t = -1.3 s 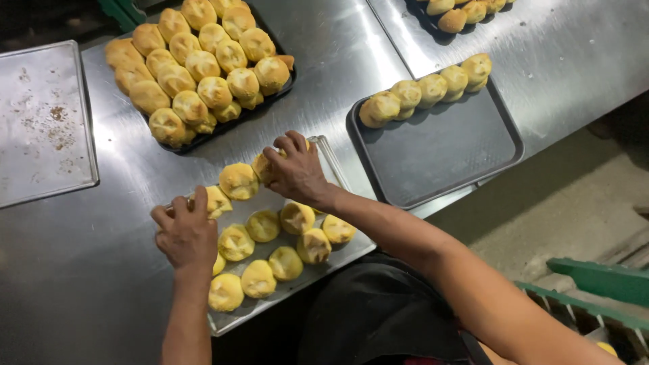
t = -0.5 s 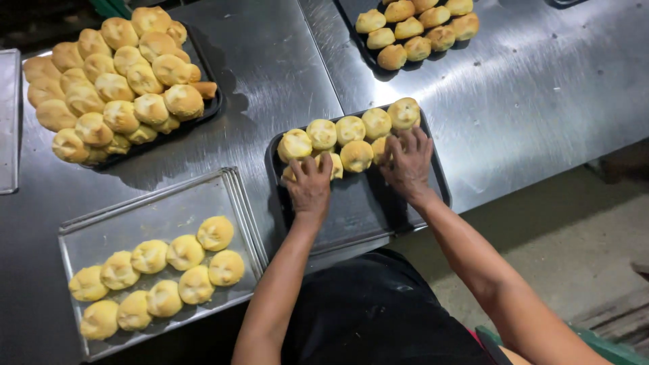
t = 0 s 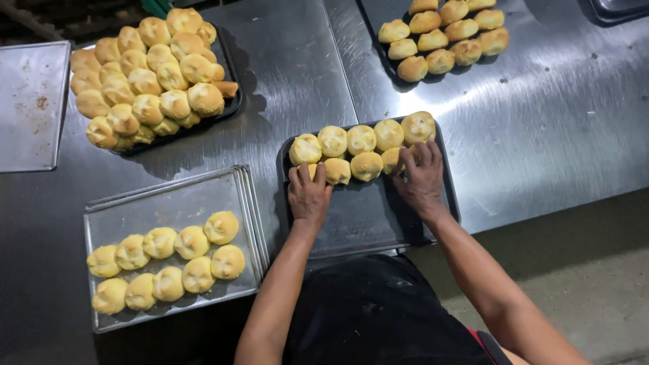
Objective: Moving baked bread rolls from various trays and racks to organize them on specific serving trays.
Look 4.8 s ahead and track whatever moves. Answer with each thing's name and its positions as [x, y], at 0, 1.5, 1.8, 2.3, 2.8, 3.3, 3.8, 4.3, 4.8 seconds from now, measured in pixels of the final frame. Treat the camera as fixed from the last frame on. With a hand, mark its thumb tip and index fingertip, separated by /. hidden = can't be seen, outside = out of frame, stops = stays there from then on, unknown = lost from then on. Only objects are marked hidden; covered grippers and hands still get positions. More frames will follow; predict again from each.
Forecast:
row of five golden bread rolls: [366, 165] [320, 156] stops
row of five pale yellow bread rolls: [160, 242] [160, 242] [151, 221] [194, 212] [331, 190] [334, 190] [334, 184] [336, 176] [336, 176]
left hand: [331, 190]/[321, 164] [168, 242]/[179, 214] [156, 244]/[162, 221] [192, 239]/[193, 215] [311, 206]/[313, 188] [311, 206]/[314, 191] [312, 198]/[311, 186] [315, 201]/[320, 181] [120, 275]/[119, 231]
right hand: [396, 180]/[402, 152] [228, 229]/[230, 203] [214, 232]/[207, 210] [253, 228]/[245, 199] [373, 208]/[371, 178] [374, 205]/[368, 172] [369, 200]/[369, 177] [357, 204]/[363, 173] [194, 261]/[184, 218]

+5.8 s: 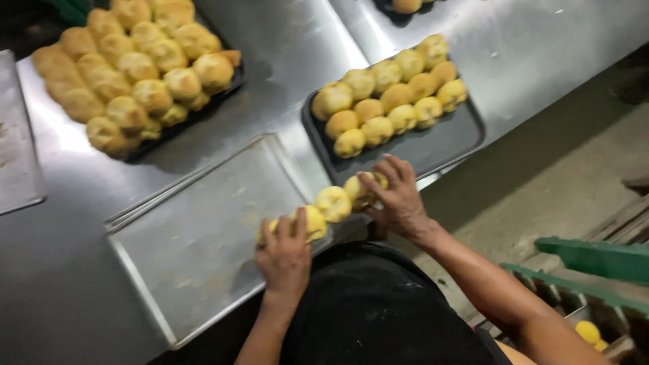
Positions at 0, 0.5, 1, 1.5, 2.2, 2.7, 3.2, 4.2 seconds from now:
row of five pale yellow bread rolls: [333, 204] [413, 162] [434, 165] [429, 48] stops
left hand: [302, 239]/[300, 209] [385, 182]/[385, 155] [416, 202]/[409, 165] [494, 153]/[487, 121] outside outside outside/[637, 22] outside
right hand: [364, 208]/[360, 176] [437, 168]/[440, 138] [470, 181]/[488, 146] [567, 192]/[589, 169] outside outside outside outside

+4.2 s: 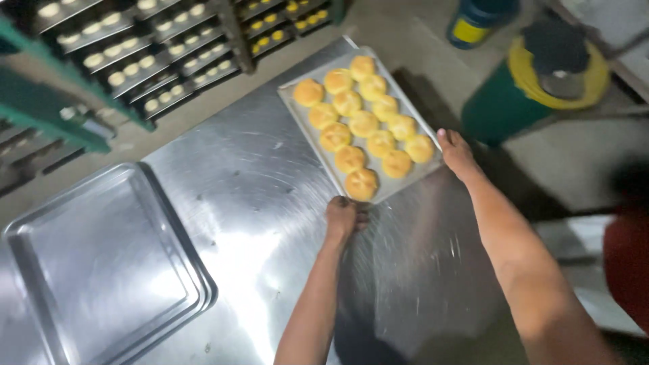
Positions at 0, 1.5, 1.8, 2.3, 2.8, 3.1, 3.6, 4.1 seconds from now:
metal baking tray with fifteen rolls: [363, 124] outside outside outside outside outside outside outside
left hand: [355, 206]/[357, 204] outside outside outside outside outside outside outside
right hand: [440, 133]/[442, 136] [256, 231]/[263, 252] outside outside outside outside outside outside

